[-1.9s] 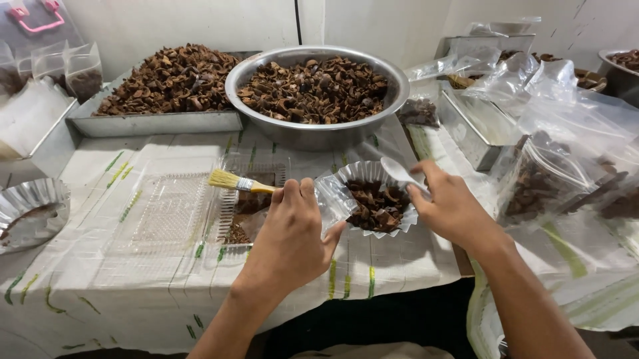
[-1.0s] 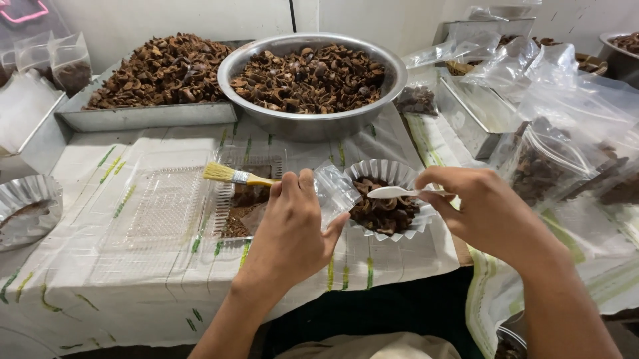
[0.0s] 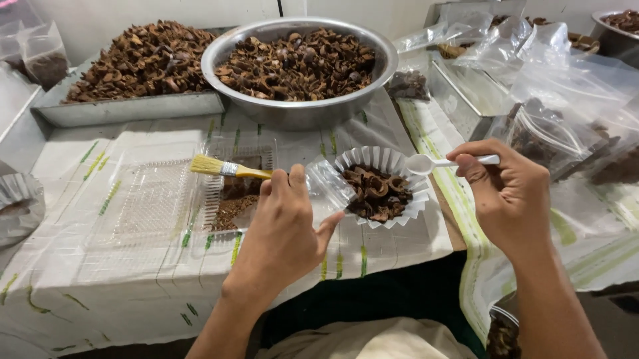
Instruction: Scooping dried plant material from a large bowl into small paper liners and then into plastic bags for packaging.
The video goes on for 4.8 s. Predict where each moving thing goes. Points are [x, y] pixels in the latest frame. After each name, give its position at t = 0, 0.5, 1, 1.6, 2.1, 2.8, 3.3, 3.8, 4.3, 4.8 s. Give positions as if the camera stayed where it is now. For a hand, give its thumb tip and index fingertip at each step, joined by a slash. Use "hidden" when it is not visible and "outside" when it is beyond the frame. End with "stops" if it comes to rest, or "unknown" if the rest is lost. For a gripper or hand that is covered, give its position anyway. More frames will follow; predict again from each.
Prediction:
white plastic spoon: [447, 163] [425, 187] [426, 183] [395, 173] [443, 174] [416, 188] [414, 174] [426, 155] [437, 163] [423, 172]
clear plastic zip bag: [323, 189] [325, 189] [332, 190] [335, 192] [336, 195] [334, 194] [340, 197] stops
left hand: [345, 219]/[308, 178] [346, 219]/[307, 185] [350, 219]/[314, 167] [355, 219]/[318, 168] [357, 224]/[315, 171] [354, 224]/[314, 172] [361, 227]/[320, 171] stops
right hand: [460, 159]/[449, 161] [434, 184]/[422, 182] [449, 180]/[436, 176] [430, 171]/[414, 166] [468, 160]/[451, 165] [451, 184]/[437, 181] [445, 172]/[431, 169] [450, 160]/[433, 156] [463, 167]/[444, 161] [437, 171]/[438, 172]

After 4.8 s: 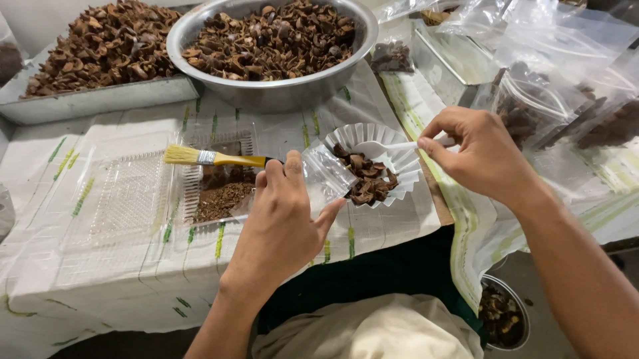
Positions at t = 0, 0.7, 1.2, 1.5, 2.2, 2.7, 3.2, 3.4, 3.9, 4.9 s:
white plastic spoon: [404, 147] [388, 150] [385, 159] [383, 147] [377, 124] [389, 140] [397, 171] [396, 170] [392, 150] [382, 102]
clear plastic zip bag: [321, 177] [320, 175] [319, 173] [319, 170] [325, 171] [333, 177] [333, 177] [330, 175] [315, 164] [316, 166]
left hand: [344, 204]/[297, 152] [343, 203]/[297, 151] [341, 202]/[298, 150] [340, 200]/[298, 149] [350, 199]/[299, 144] [357, 204]/[309, 155] [356, 203]/[309, 152] [355, 200]/[306, 154] [339, 191]/[286, 141] [341, 192]/[286, 144]
right hand: [419, 145]/[420, 146] [411, 155]/[383, 148] [411, 157]/[376, 159] [413, 151]/[388, 148] [427, 107]/[400, 122] [440, 127]/[400, 132] [412, 163]/[392, 171] [415, 170]/[386, 172] [420, 152]/[387, 144] [411, 88]/[391, 97]

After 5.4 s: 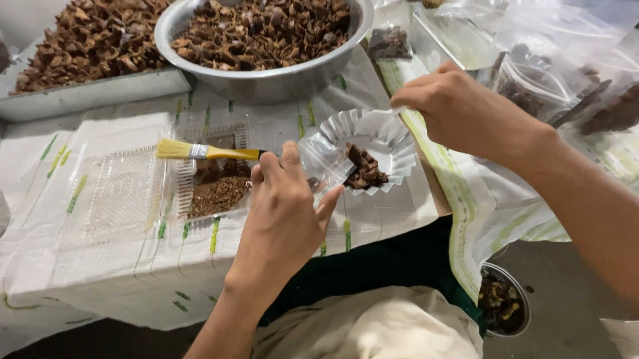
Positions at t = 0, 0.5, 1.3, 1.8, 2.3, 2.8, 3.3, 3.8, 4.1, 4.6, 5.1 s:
white plastic spoon: [383, 117] [383, 153] [386, 120] [388, 97] [400, 156] [391, 157] [400, 131] [387, 93] [386, 128] [379, 151] [383, 160]
clear plastic zip bag: [321, 169] [321, 168] [313, 166] [322, 168] [329, 171] [324, 166] [319, 165] [324, 166] [333, 164] [327, 166] [322, 153]
left hand: [340, 192]/[292, 147] [344, 192]/[294, 149] [338, 188]/[284, 139] [349, 190]/[292, 138] [353, 193]/[301, 144] [349, 188]/[295, 139] [346, 188]/[293, 138] [349, 190]/[294, 139] [353, 191]/[306, 142] [348, 187]/[299, 142] [345, 176]/[295, 133]
right hand: [424, 105]/[391, 111] [402, 152]/[378, 151] [430, 124]/[395, 123] [431, 76]/[397, 98] [441, 158]/[403, 156] [429, 158]/[389, 160] [434, 135]/[404, 134] [423, 86]/[401, 97] [403, 121]/[388, 130] [406, 143]/[384, 146] [412, 159]/[378, 158]

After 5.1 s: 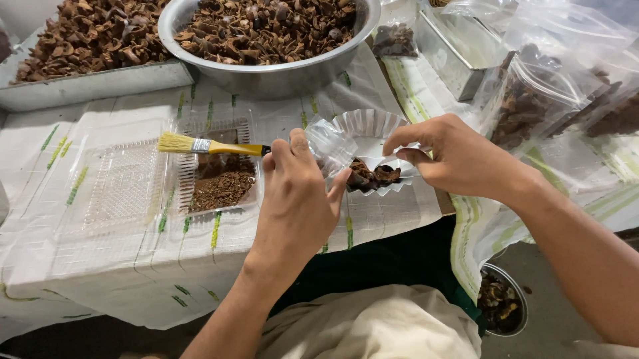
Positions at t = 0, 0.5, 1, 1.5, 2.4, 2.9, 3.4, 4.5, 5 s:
white plastic spoon: [387, 160] [388, 162] [387, 148] [404, 98] [354, 110] [366, 139] [362, 155] [398, 167] [402, 171]
clear plastic zip bag: [326, 152] [327, 148] [313, 137] [303, 153] [313, 162] [328, 168] [312, 164] [339, 173] [335, 158]
left hand: [349, 175]/[299, 131] [353, 167]/[302, 126] [346, 159]/[285, 117] [336, 178]/[275, 131] [340, 190]/[290, 140] [347, 190]/[309, 158] [336, 186]/[287, 148] [357, 190]/[316, 155] [354, 176]/[311, 143]
right hand: [416, 159]/[382, 157] [422, 160]/[387, 166] [419, 148]/[393, 150] [444, 101]/[418, 99] [387, 92]/[378, 115] [388, 133]/[377, 135] [403, 152]/[376, 151] [437, 174]/[409, 164] [420, 173]/[395, 170]

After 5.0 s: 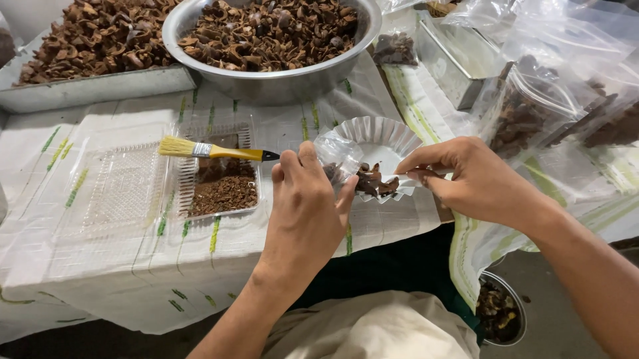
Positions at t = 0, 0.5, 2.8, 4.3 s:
white plastic spoon: [401, 177] [392, 172] hidden [459, 153]
clear plastic zip bag: [335, 164] [323, 160] [287, 186] [398, 194]
left hand: [354, 182]/[313, 149] [349, 180]/[294, 140] [304, 199]/[281, 153] [352, 265]/[365, 258]
right hand: [419, 180]/[395, 177] [420, 175]/[397, 177] outside/[538, 304] [431, 222]/[373, 191]

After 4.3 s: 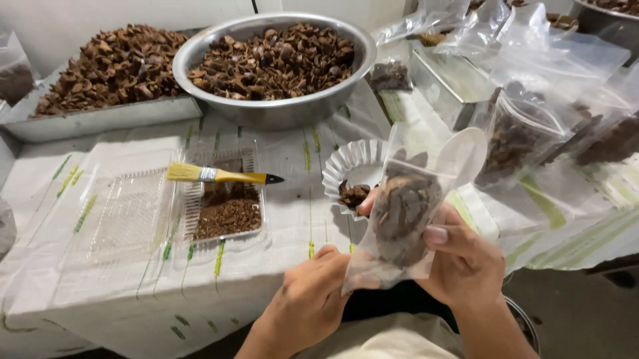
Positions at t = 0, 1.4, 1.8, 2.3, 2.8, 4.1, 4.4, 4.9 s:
white plastic spoon: [457, 170] [472, 186] [472, 195] [464, 186] [448, 170] [415, 198] [413, 193] [401, 194]
clear plastic zip bag: [401, 209] [420, 208] [416, 226] [405, 227] [371, 185] [345, 169] [341, 165] [350, 170]
left hand: [359, 280]/[372, 273] [359, 258]/[367, 253] [345, 244]/[345, 226] [346, 242]/[357, 246] [323, 218]/[325, 232] [311, 205]/[315, 226] [298, 203]/[307, 222] [316, 206]/[326, 225]
right hand: [435, 235]/[378, 207] [374, 246]/[379, 211] [373, 259]/[376, 211] [395, 273]/[362, 208] [404, 209]/[404, 211] [387, 208]/[383, 218] [379, 209]/[377, 216] [375, 208]/[374, 223]

